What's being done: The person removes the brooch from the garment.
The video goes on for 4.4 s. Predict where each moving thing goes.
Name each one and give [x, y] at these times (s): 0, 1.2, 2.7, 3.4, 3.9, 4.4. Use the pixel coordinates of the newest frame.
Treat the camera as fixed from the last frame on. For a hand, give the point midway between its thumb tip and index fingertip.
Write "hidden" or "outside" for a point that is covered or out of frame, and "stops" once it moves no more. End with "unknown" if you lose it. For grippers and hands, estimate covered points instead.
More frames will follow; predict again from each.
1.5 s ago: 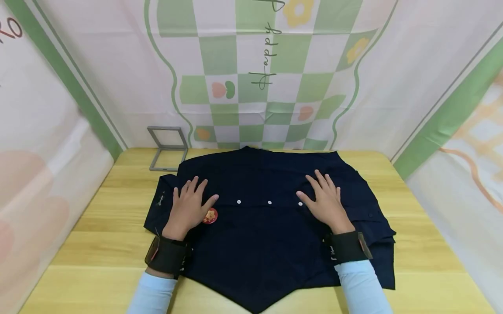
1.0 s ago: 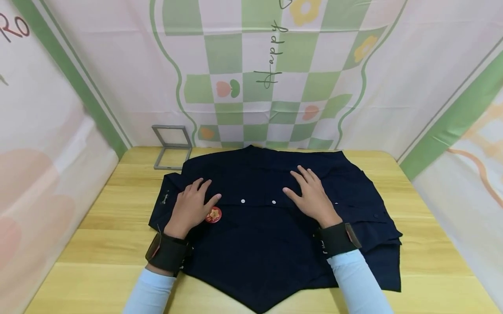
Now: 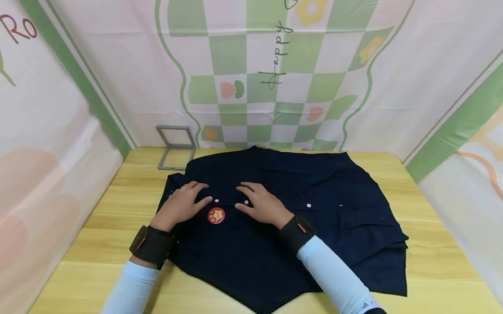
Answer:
left hand: [217, 194] [218, 215] [218, 221] stops
right hand: [245, 198] [222, 214] [223, 220] stops

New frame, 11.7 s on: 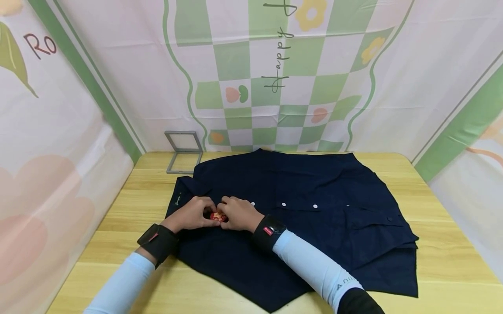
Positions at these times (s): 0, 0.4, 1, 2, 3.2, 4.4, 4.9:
left hand: [227, 221] [226, 221] [226, 221] [229, 210] [226, 217] [228, 221] [228, 221]
right hand: [227, 220] [228, 211] [233, 211] [231, 216] stops

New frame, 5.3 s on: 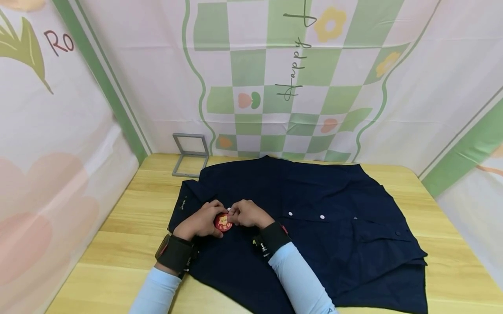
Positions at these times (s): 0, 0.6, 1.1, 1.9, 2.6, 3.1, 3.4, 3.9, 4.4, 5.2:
round red brooch: [223, 222] [225, 222] [226, 222] [226, 222] [228, 222] [229, 221] [229, 221] [235, 213] [257, 206] [265, 201]
left hand: [233, 227] [233, 227] [233, 227] [233, 227] [233, 226] [234, 226] [234, 226] [233, 226] [233, 227] [263, 205]
right hand: [236, 221] [237, 221] [239, 220] [240, 220] [240, 220] [241, 220] [241, 220] [249, 211] [270, 206] [279, 200]

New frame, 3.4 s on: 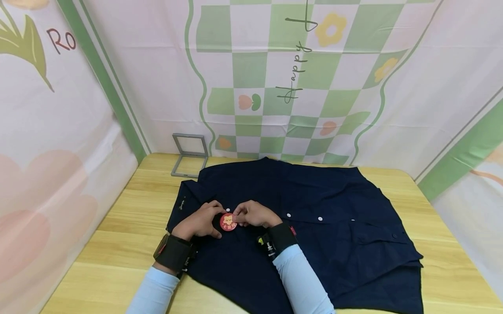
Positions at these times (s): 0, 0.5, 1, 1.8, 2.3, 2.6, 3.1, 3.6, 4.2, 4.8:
round red brooch: [228, 222] [234, 214] [256, 207] [264, 202] [270, 199] [272, 198] [271, 200] [270, 199] [268, 195] [267, 194]
left hand: [232, 227] [232, 226] [232, 228] [263, 206] [273, 200] [277, 202] [281, 205] [280, 205] [277, 199] [276, 197]
right hand: [240, 221] [248, 212] [269, 207] [278, 201] [284, 199] [284, 198] [284, 199] [283, 196] [286, 195] [281, 200]

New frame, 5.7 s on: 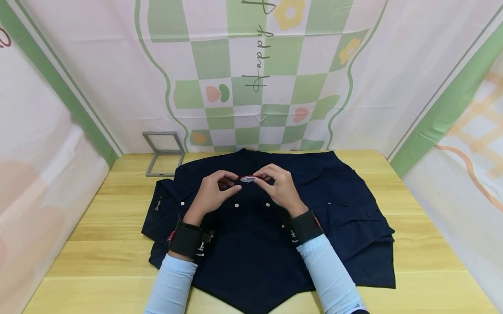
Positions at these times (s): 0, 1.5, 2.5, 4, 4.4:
left hand: [247, 183] [247, 178] [246, 172] [251, 178] [251, 178]

